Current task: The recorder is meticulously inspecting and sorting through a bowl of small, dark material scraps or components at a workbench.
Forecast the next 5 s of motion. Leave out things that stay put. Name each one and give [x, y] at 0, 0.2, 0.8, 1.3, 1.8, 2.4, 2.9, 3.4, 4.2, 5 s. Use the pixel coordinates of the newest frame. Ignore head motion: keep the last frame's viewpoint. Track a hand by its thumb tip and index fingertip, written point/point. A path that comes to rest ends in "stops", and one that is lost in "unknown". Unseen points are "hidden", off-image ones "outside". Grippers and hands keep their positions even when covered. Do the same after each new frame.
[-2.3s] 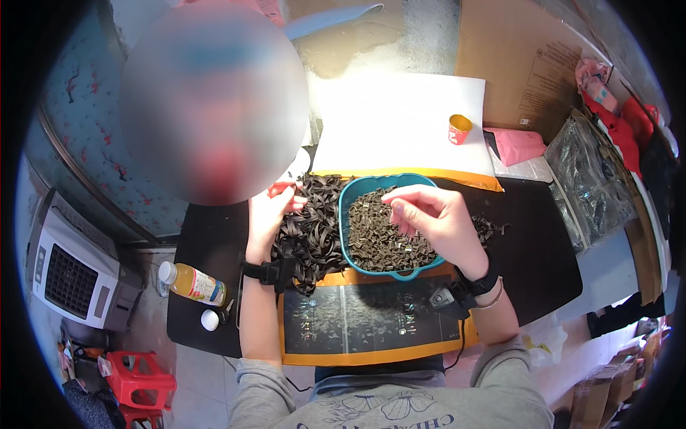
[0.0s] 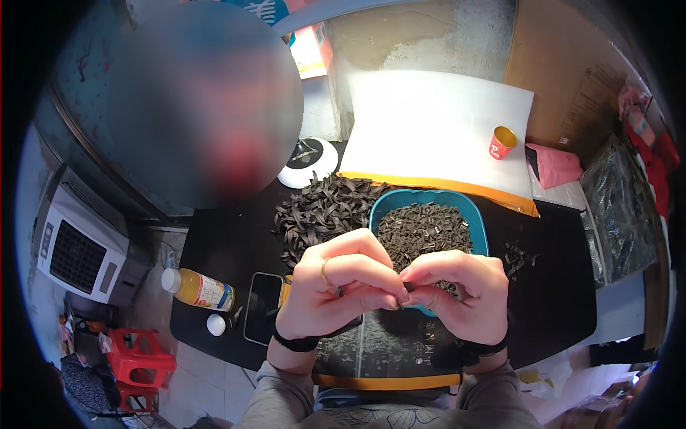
short black fabric strap: [406, 290] [394, 289] [400, 284] [385, 267] [391, 278] [396, 297] [401, 279] [388, 280] [428, 253] hidden
left hand: [398, 309]/[405, 293] [391, 312]/[390, 297] [389, 290]/[383, 282] [381, 288]/[380, 278] [399, 301]/[384, 282] [395, 302]/[396, 278] [383, 286]/[382, 266] [394, 288]/[394, 259] unknown
right hand: [403, 298]/[407, 272] [401, 295]/[406, 272] [404, 293]/[405, 272] [410, 288]/[399, 274] [406, 287]/[405, 266] [406, 292]/[404, 280] [418, 284]/[415, 272] [394, 273]/[390, 263] [442, 251]/[445, 250] [526, 239]/[533, 248]

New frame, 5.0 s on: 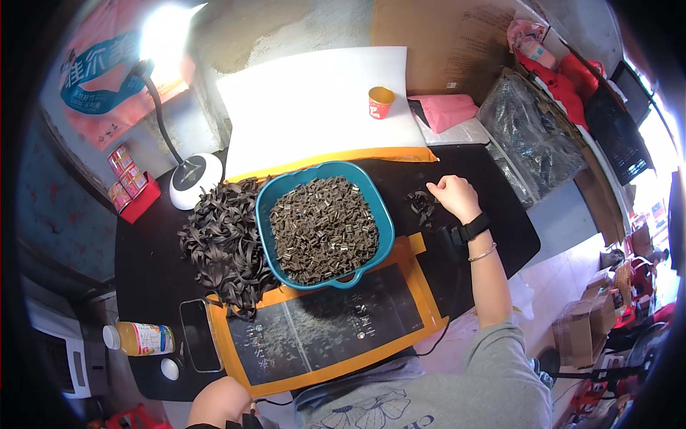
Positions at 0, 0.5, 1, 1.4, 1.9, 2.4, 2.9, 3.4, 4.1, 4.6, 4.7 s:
short black fabric strap: hidden hidden hidden [246, 208] [252, 255] [271, 252] [284, 270] [289, 275] [285, 272] [283, 277] [284, 271]
small dark slider buckle: hidden hidden hidden [326, 237] [298, 238] [311, 225] [289, 269] [295, 270] [290, 269] [288, 275] [290, 267]
right hand: [430, 185]/[441, 191] [339, 239]/[338, 224] [331, 250]/[333, 244] [334, 242]/[337, 232] [301, 240]/[275, 218] [312, 236]/[288, 220] [301, 280]/[297, 267] [302, 291]/[297, 266] [293, 287]/[290, 260] [291, 289]/[288, 264] [297, 285]/[296, 254]

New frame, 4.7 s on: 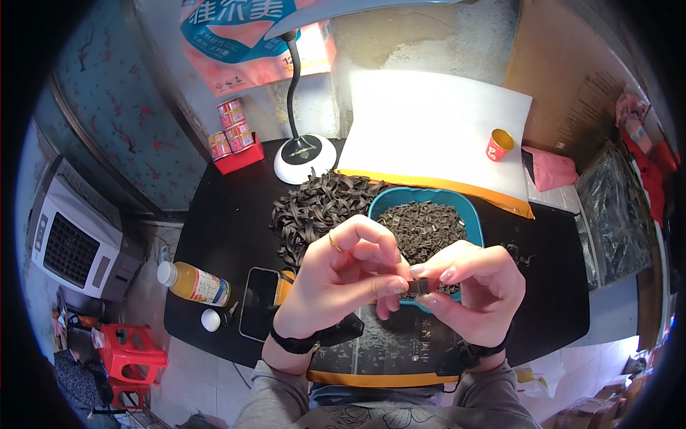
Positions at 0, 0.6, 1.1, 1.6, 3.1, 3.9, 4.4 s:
short black fabric strap: [416, 286] [402, 299] [410, 292] [399, 290] [405, 297] [404, 271] [387, 279]
small dark slider buckle: [423, 285] [408, 294] [414, 291] [406, 291] [415, 291] hidden hidden
left hand: [400, 286]/[385, 257] [400, 302]/[406, 286] [395, 308]/[403, 295] [391, 302]/[384, 292] [398, 297]/[405, 278] [386, 279]/[389, 262] [395, 281]/[399, 257]
right hand: [420, 301]/[438, 277] [408, 307]/[433, 274] [411, 306]/[434, 273] [406, 301]/[430, 285] [414, 291]/[411, 280] [429, 272]/[418, 260] [401, 278]/[397, 270]

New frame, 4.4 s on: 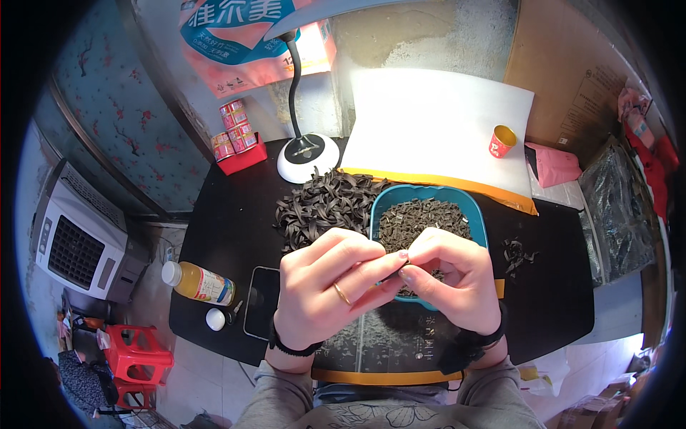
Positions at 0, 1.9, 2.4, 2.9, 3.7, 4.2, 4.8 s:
short black fabric strap: hidden hidden hidden [361, 268] [365, 285] [389, 270] [408, 284]
small dark slider buckle: hidden hidden [457, 251] [459, 276] [428, 300] [428, 287] [430, 291]
left hand: [398, 278]/[402, 254] [354, 209]/[347, 203] [389, 224]/[389, 219] [392, 297]/[414, 287] [397, 303]/[410, 301] [392, 294]/[411, 284] [400, 303]/[402, 268]
right hand: [404, 274]/[400, 266] [424, 273]/[425, 269] [464, 250]/[453, 248] [447, 286]/[456, 266] [423, 319]/[430, 287] [424, 308]/[429, 273] [419, 300]/[423, 270]

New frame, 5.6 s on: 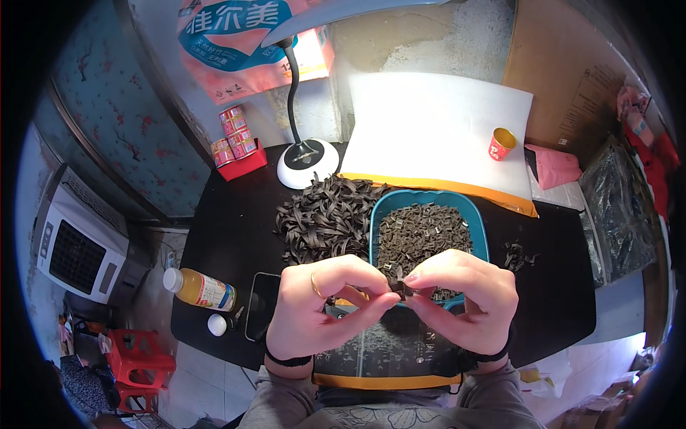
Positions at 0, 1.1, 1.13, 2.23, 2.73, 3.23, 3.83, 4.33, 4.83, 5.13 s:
short black fabric strap: [398, 287] [396, 308] [396, 304] [402, 282] [395, 276] [382, 282] [521, 231] hidden hidden hidden
small dark slider buckle: [407, 290] [407, 304] [407, 301] hidden hidden hidden hidden hidden hidden hidden
left hand: [391, 300]/[382, 293] [398, 313]/[400, 293] [399, 309]/[398, 290] [381, 288]/[381, 270] [383, 285]/[383, 269] [387, 279]/[385, 262] [344, 209]/[342, 206] [353, 209]/[344, 210] [355, 188]/[350, 184] [362, 188]/[362, 179]
right hand: [410, 299]/[411, 277] [415, 307]/[422, 272] [416, 305]/[423, 270] [421, 293]/[427, 266] [402, 283]/[383, 273] [396, 279]/[391, 267] [526, 229]/[528, 228] [431, 275]/[433, 259] [429, 264]/[429, 262] [448, 262]/[438, 248]

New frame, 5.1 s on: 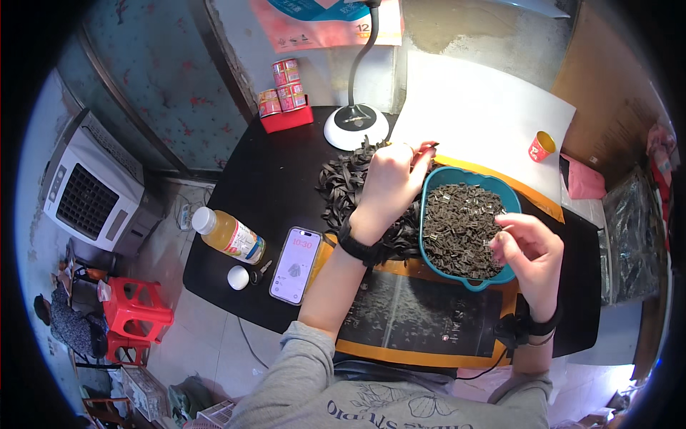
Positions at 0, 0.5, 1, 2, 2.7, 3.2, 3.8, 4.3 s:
short black fabric strap: [429, 147] [457, 182] [499, 246] [503, 255] [472, 255] [470, 240] [460, 243] [474, 263]
small dark slider buckle: hidden [502, 208] [522, 243] [514, 258] [475, 259] [475, 253] [467, 261] [479, 260]
left hand: [425, 155]/[425, 146] [455, 186]/[465, 172] [477, 249]/[491, 232] [486, 280]/[498, 264] [465, 281]/[486, 257] [466, 277]/[473, 257] [446, 265]/[454, 252] [470, 276]/[480, 246]
right hand: [501, 237]/[495, 223] [506, 211]/[499, 194] [506, 263]/[516, 228] [487, 286]/[513, 246] [464, 271]/[476, 247] [465, 266]/[484, 241] [463, 270]/[474, 248] [477, 263]/[484, 239]

